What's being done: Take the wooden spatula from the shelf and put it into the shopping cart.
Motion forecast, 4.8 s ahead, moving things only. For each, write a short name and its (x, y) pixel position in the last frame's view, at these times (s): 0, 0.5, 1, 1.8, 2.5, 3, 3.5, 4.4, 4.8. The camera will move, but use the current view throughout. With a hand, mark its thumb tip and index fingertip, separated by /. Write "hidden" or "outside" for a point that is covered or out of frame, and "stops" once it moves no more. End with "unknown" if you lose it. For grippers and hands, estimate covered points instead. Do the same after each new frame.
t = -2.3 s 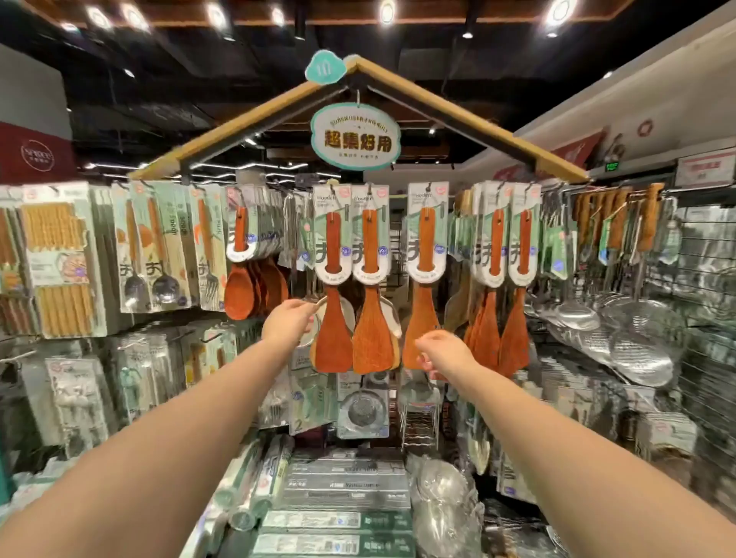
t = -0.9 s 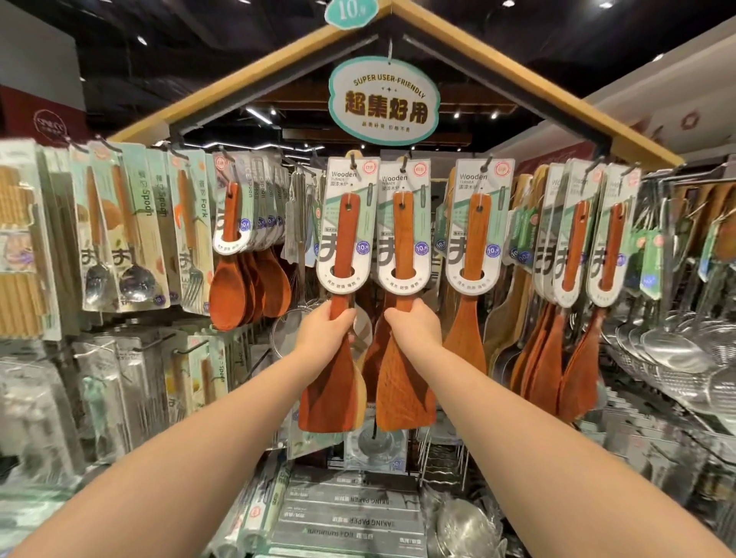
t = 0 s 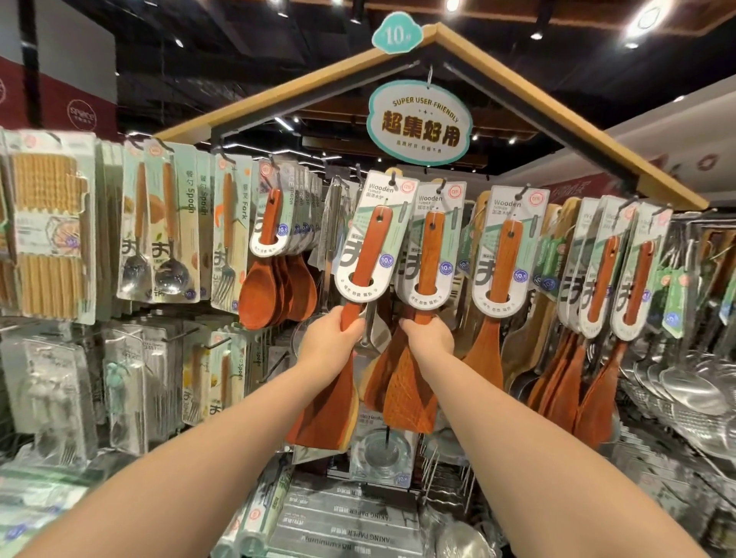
bunch of red-brown wooden spatulas: (352, 311) (357, 314) (361, 319) (360, 311) (82, 422) hidden hidden hidden hidden
bunch of orange-brown wooden spatulas: (423, 313) (429, 318) (445, 313) (447, 333) (213, 427) hidden hidden hidden hidden
left hand: (359, 317)/(353, 332) (366, 314)/(361, 332) (372, 309)/(366, 327) (369, 306)/(359, 311) (154, 415)/(132, 437) unknown
right hand: (402, 316)/(417, 324) (409, 307)/(412, 320) (425, 294)/(429, 312) (422, 318)/(422, 322) (153, 395)/(174, 420) unknown

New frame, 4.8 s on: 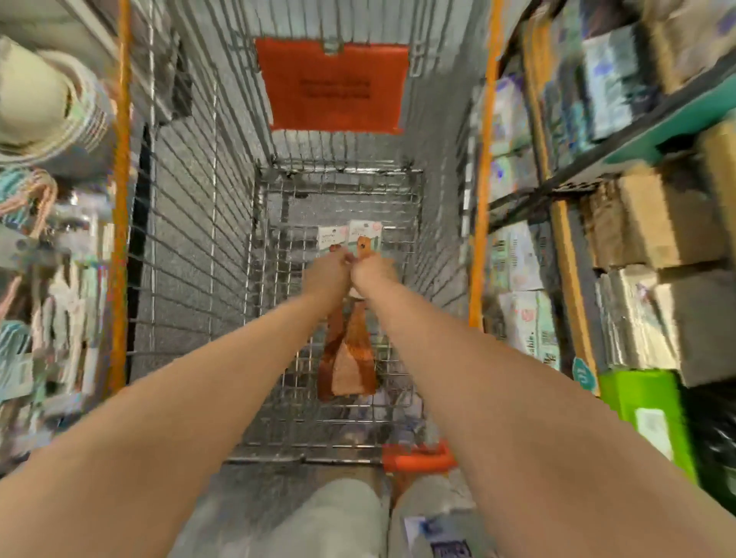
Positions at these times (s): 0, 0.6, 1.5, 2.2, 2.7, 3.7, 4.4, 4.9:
left hand: (344, 266)/(354, 262) outside unknown

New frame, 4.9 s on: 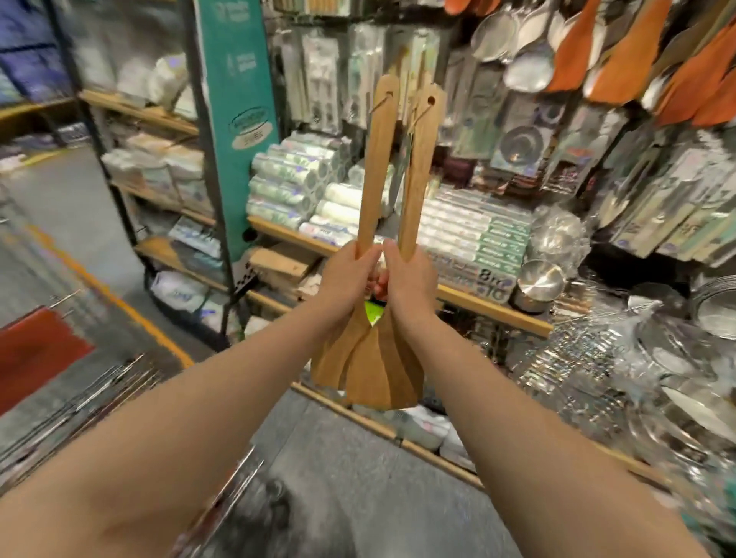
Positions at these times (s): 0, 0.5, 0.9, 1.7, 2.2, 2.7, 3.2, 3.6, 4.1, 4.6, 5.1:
pale bamboo spatulas with green tags: (367, 232) (75, 378) (19, 426) (140, 476) (125, 474) (132, 482) (132, 482) hidden hidden hidden hidden
pale bamboo spatulas with green tags: (407, 244) (119, 386) (62, 414) (158, 460) (148, 461) (153, 464) (153, 464) hidden hidden hidden hidden
left hand: (379, 241)/(376, 261) (108, 365)/(111, 390) (39, 410)/(52, 423) (150, 476)/(160, 488) (142, 467)/(150, 471) (76, 424)/(89, 427) (444, 410)/(443, 399) outside (699, 69)/(689, 83) (706, 21)/(692, 26) outside
right hand: (390, 237)/(385, 259) (117, 361)/(115, 377) (47, 410)/(61, 417) (143, 474)/(158, 477) (151, 467)/(154, 473) (114, 417)/(101, 427) (467, 411)/(452, 400) outside outside outside outside

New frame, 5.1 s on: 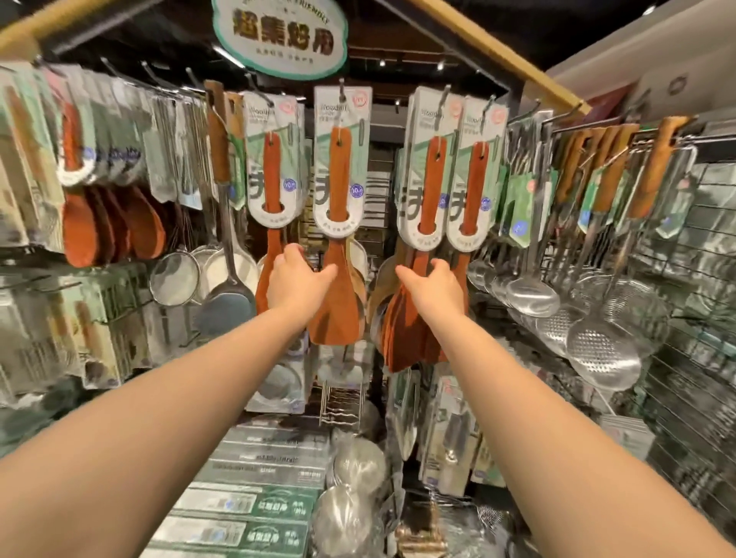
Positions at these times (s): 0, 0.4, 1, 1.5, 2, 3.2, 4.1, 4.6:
orange wooden spatula with card sleeve: (338, 224) (337, 225) (327, 231) (318, 238) (313, 228) (280, 274) (190, 256) (157, 249)
left hand: (332, 260)/(297, 248) (350, 244)/(326, 248) (344, 243)/(333, 262) (337, 239)/(335, 266) (339, 229)/(334, 257) (302, 274)/(299, 295) (218, 261)/(216, 279) (188, 256)/(185, 272)
right hand: (401, 261)/(431, 259) (400, 256)/(407, 271) (383, 242)/(412, 253) (387, 240)/(394, 243) (393, 239)/(399, 243) (399, 241)/(400, 257) (269, 239)/(302, 233) (272, 239)/(292, 248)

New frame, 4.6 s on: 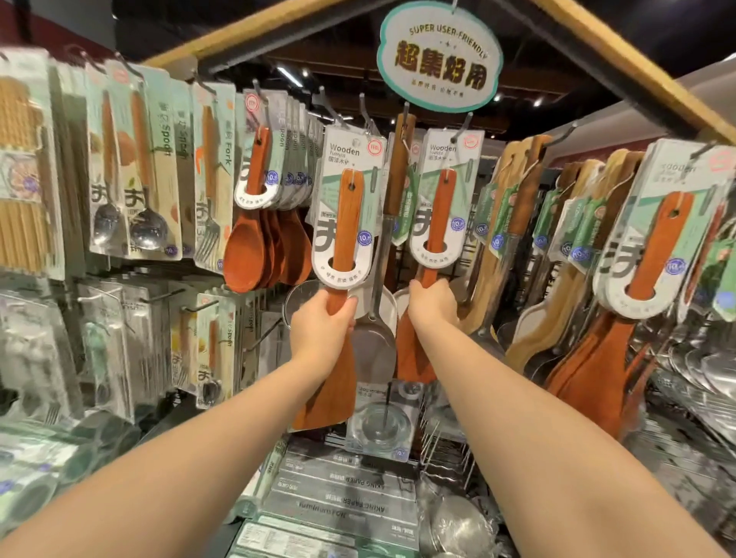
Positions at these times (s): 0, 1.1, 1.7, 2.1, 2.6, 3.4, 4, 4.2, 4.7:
orange wooden spatula with card sleeve: (338, 288) (387, 289) hidden hidden hidden hidden hidden hidden hidden
red wooden spatula with card sleeve: (432, 265) (477, 266) outside hidden hidden hidden hidden hidden hidden
left hand: (352, 294)/(349, 312) (399, 291)/(391, 316) outside unknown
right hand: (418, 279)/(431, 289) (454, 284)/(473, 283) outside unknown

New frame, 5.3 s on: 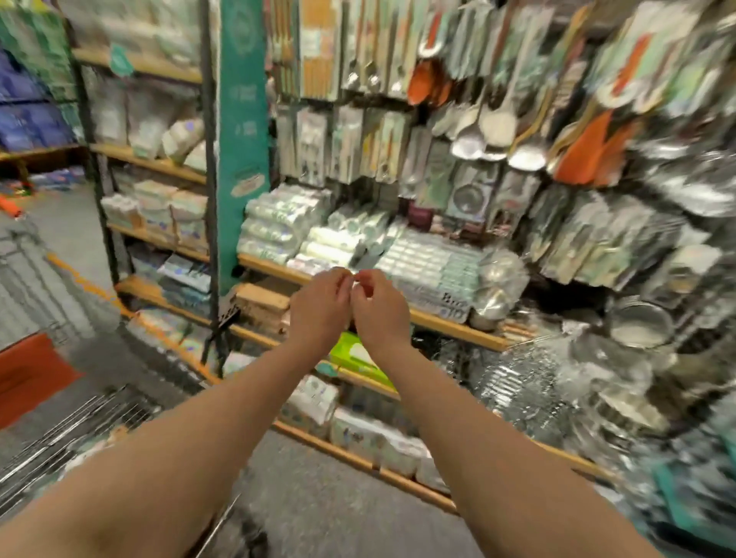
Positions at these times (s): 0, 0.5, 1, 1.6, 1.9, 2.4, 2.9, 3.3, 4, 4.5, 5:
bunch of reddish wooden spatulas: (609, 104) (609, 104) (609, 104) (609, 104) (609, 104) (611, 107) (611, 108) (615, 106) (616, 102) (626, 81) (584, 113)
bunch of dark red wooden spatulas: (638, 117) (638, 117) (638, 117) (638, 117) (632, 114) (641, 113) (646, 115) (656, 112) (678, 89) (672, 100) (618, 126)
left hand: (347, 275)/(350, 283) (589, 183)/(578, 195) (665, 156)/(647, 151) (605, 125)/(584, 114) (602, 124)/(580, 113) (612, 131)/(592, 121) (608, 128)/(594, 105) (611, 124)/(599, 102) (611, 118)/(602, 98) (622, 98)/(608, 77) (581, 125)/(563, 104)
right hand: (357, 283)/(350, 279) (599, 195)/(589, 193) (683, 157)/(673, 156) (630, 129)/(640, 127) (616, 122)/(630, 122) (627, 121)/(627, 131) (636, 115)/(646, 115) (649, 110)/(659, 110) (669, 91)/(679, 92) (663, 99)/(673, 101) (609, 123)/(615, 128)

